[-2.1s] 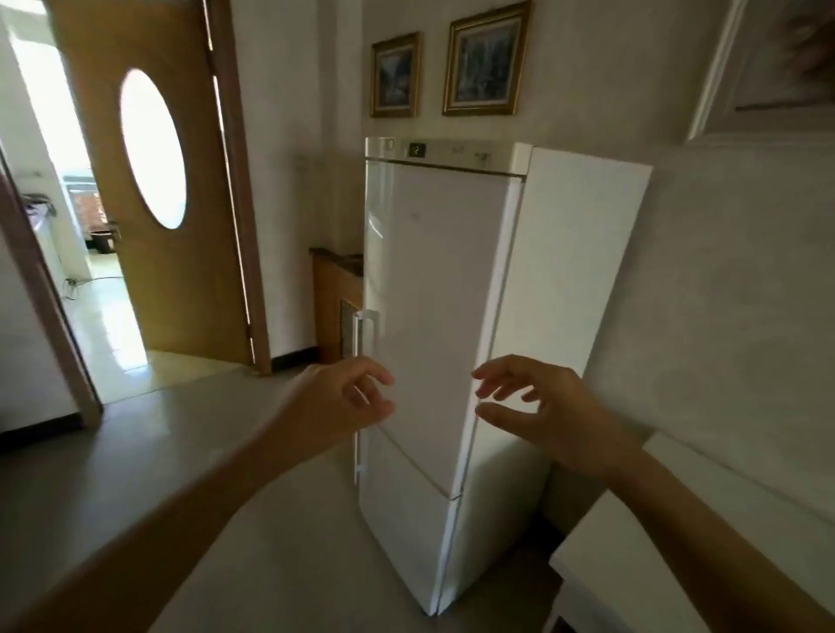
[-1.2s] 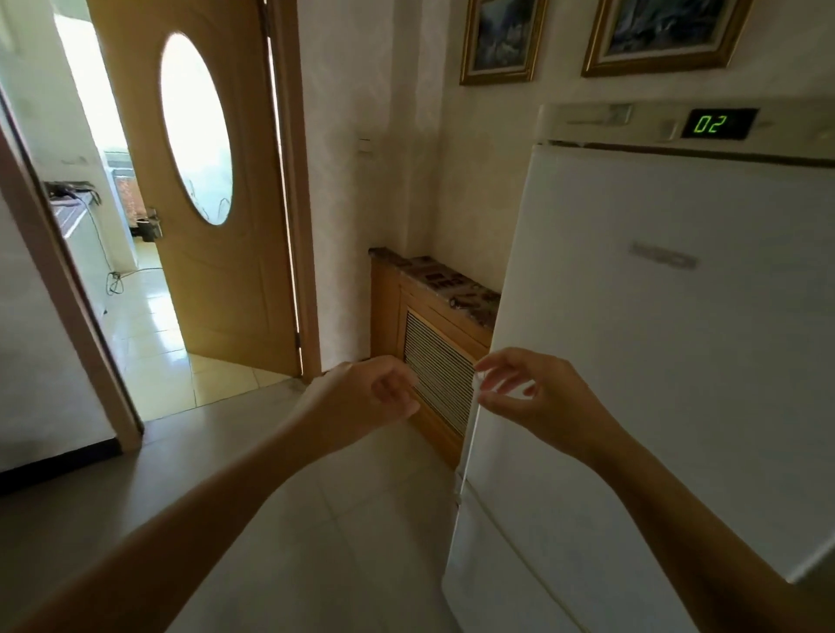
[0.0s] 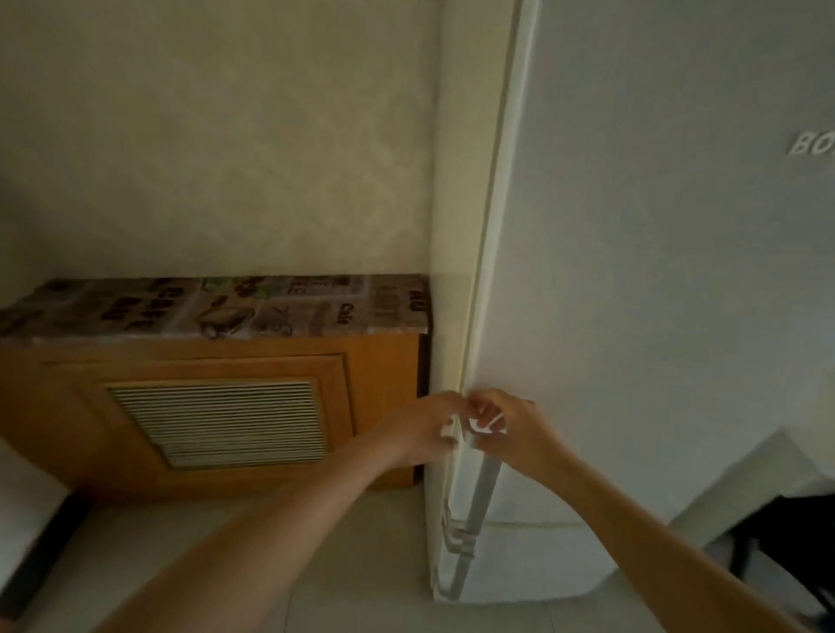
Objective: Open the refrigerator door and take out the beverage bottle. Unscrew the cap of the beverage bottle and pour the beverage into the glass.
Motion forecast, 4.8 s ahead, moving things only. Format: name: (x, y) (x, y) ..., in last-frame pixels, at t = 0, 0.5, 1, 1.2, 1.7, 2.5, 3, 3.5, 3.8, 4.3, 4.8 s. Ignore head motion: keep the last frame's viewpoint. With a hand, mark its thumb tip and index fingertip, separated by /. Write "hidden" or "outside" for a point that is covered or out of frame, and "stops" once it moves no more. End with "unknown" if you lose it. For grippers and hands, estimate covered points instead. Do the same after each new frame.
white upper refrigerator door: (639, 261) (653, 294) (718, 347) (794, 384) outside outside outside outside stops
left hand: (461, 444)/(483, 413) (472, 436)/(489, 427) (543, 484)/(529, 452) (640, 509)/(637, 496) outside outside outside unknown
right hand: (474, 441)/(463, 410) (477, 429)/(472, 405) (533, 569)/(541, 536) (637, 592)/(653, 579) outside unknown

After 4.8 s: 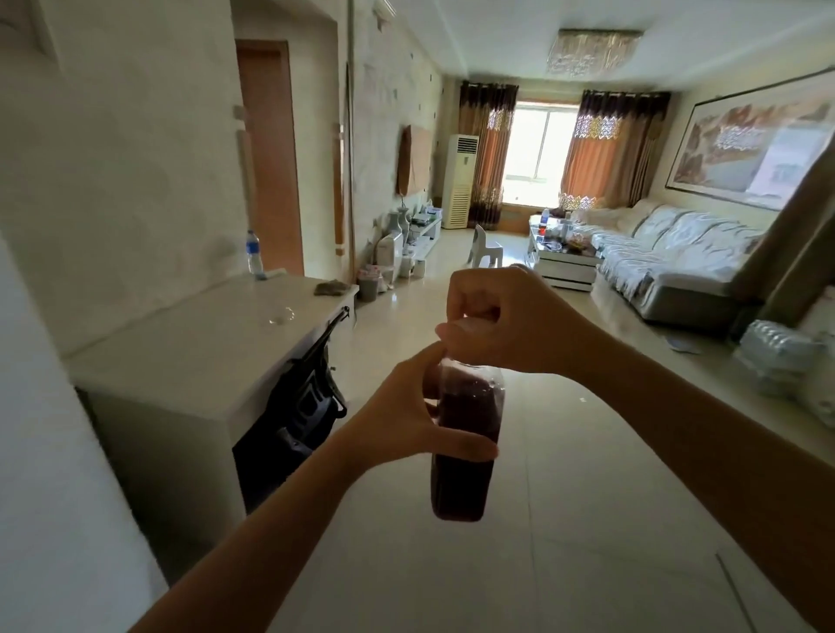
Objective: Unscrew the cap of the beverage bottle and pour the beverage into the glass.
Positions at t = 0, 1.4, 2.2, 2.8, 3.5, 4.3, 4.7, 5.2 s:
clear bottle of dark red beverage: (466, 437) (368, 242) (305, 250) (274, 277) (269, 273) (264, 280) (261, 284) (256, 272)
white bottle cap: (470, 342) (382, 197) (308, 212) (296, 299) stops
clear glass mug: (280, 311) (280, 311) (280, 311) (280, 311) (280, 311) (280, 311) (277, 306) (267, 278)
left hand: (487, 445)/(479, 355) (374, 251)/(368, 232) (315, 253)/(293, 242) (284, 277)/(260, 273) (278, 270)/(249, 269) (273, 282)/(252, 282) (270, 287)/(248, 285) (264, 277)/(242, 269)
right hand: (433, 321)/(455, 323) (373, 208)/(352, 204) (302, 219)/(292, 217) (296, 306)/(292, 303) (271, 266)/(262, 267) (284, 293)/(287, 296) (289, 310)/(289, 310) (281, 275)/(282, 281)

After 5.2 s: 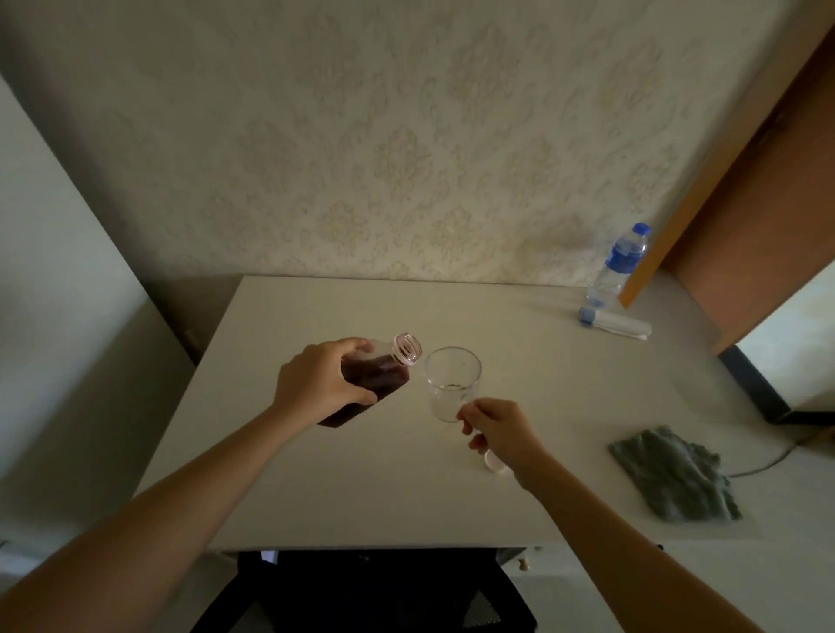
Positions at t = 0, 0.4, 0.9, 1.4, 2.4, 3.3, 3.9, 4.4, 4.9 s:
clear bottle of dark red beverage: (369, 380) (369, 365) (375, 350) (378, 345) (382, 348) (371, 387) (374, 416) (369, 428) (375, 428)
clear glass mug: (453, 382) (447, 369) (452, 366) (454, 364) (454, 370) (450, 381) (439, 419) (440, 431) (438, 431)
left hand: (381, 400)/(373, 345) (378, 384)/(379, 324) (374, 369)/(384, 313) (372, 361)/(393, 310) (373, 357)/(404, 312) (388, 401)/(361, 360) (389, 433)/(364, 394) (384, 448)/(360, 405) (388, 449)/(368, 404)
right hand: (468, 407)/(458, 422) (471, 395)/(459, 409) (481, 391)/(470, 404) (483, 387)/(472, 399) (485, 388)/(481, 408) (477, 399)/(470, 420) (456, 438)/(450, 452) (458, 455)/(451, 463) (486, 463)/(486, 443)

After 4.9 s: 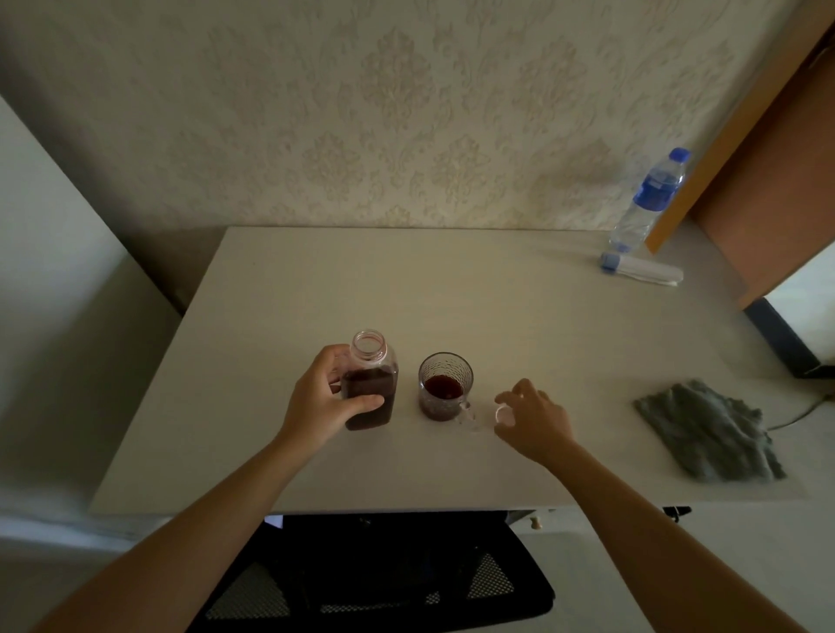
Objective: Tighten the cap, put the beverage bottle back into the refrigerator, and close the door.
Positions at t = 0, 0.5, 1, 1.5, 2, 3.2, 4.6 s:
clear bottle of dark red beverage: (369, 384) (371, 376) (353, 291) (269, 237) (200, 219) hidden hidden
white bottle cap: (504, 415) (513, 385) (355, 124) outside hidden hidden hidden
left hand: (385, 406)/(361, 357) (381, 396)/(359, 348) (376, 302)/(344, 231) (274, 237)/(270, 124) (217, 202)/(199, 62) unknown
right hand: (497, 421)/(497, 399) (509, 394)/(508, 373) (356, 176)/(350, 124) outside outside unknown

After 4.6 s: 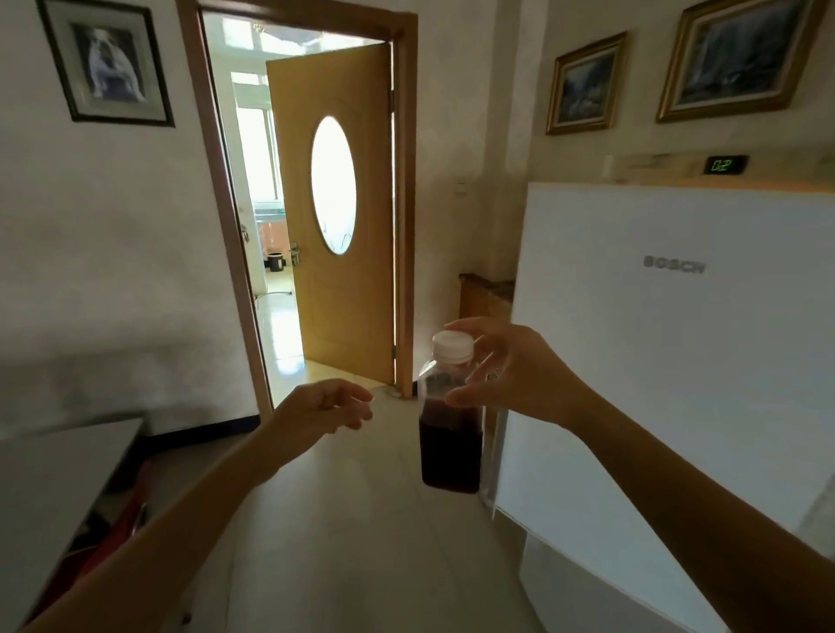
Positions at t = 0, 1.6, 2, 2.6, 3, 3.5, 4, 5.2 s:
white upper refrigerator door: (659, 372) (586, 279) (579, 300) (571, 319) (571, 319) (563, 324) (573, 318) (624, 292)
clear bottle of dark red beverage: (451, 424) (506, 248) (537, 259) (549, 287) (520, 258) (520, 258) (520, 258) hidden
white bottle cap: (453, 346) (506, 232) (538, 237) (558, 260) (527, 233) (527, 233) (527, 233) hidden
right hand: (443, 393)/(443, 330) (510, 262)/(532, 238) (546, 275)/(570, 254) (566, 300)/(598, 284) (532, 276)/(545, 258) (514, 265)/(532, 253) (519, 268)/(530, 248) (587, 252)/(604, 224)

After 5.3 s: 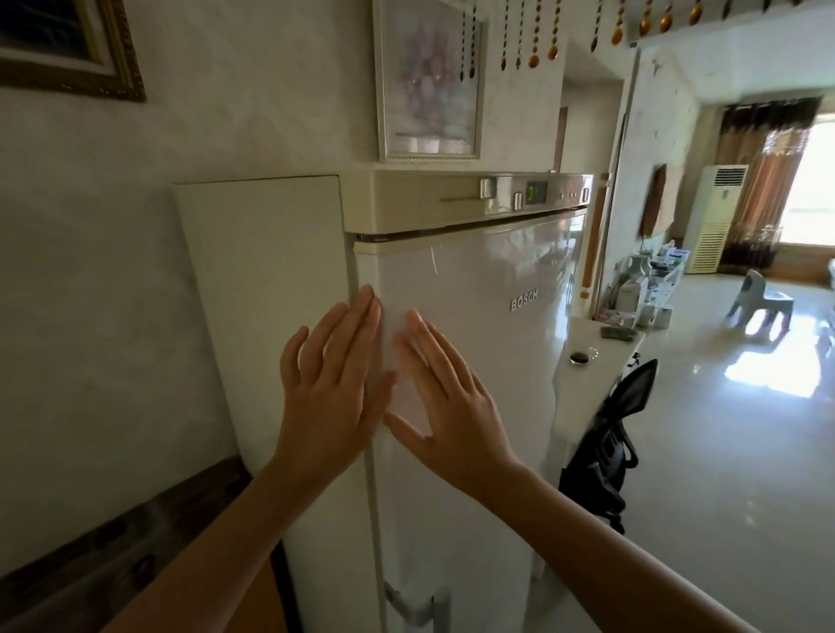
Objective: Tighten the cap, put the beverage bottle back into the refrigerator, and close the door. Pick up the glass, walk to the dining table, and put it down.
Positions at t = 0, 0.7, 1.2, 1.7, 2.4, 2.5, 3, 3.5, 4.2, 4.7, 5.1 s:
white upper refrigerator door: (476, 398) (375, 382) (375, 382) hidden hidden hidden hidden hidden hidden hidden hidden
clear glass mug: (581, 355) (581, 355) (581, 355) (581, 355) (581, 355) (581, 355) (581, 355) (576, 350) (607, 306) (667, 279) (747, 285)
left hand: (393, 367)/(366, 300) (743, 397)/(727, 356) (798, 380)/(767, 361) (760, 339)/(749, 325) (653, 328)/(640, 325) (634, 333)/(625, 329) (602, 346)/(595, 345) (594, 355)/(588, 354) (609, 326)/(608, 325) (646, 301)/(648, 299) (708, 312)/(712, 311)
right hand: (378, 406)/(402, 331) (814, 424)/(806, 371) outside (833, 332)/(819, 306) (677, 317)/(666, 311) (657, 321)/(646, 318) (603, 340)/(595, 340) (590, 347)/(593, 349) (623, 301)/(624, 306) (682, 278)/(683, 281) (768, 286)/(762, 290)

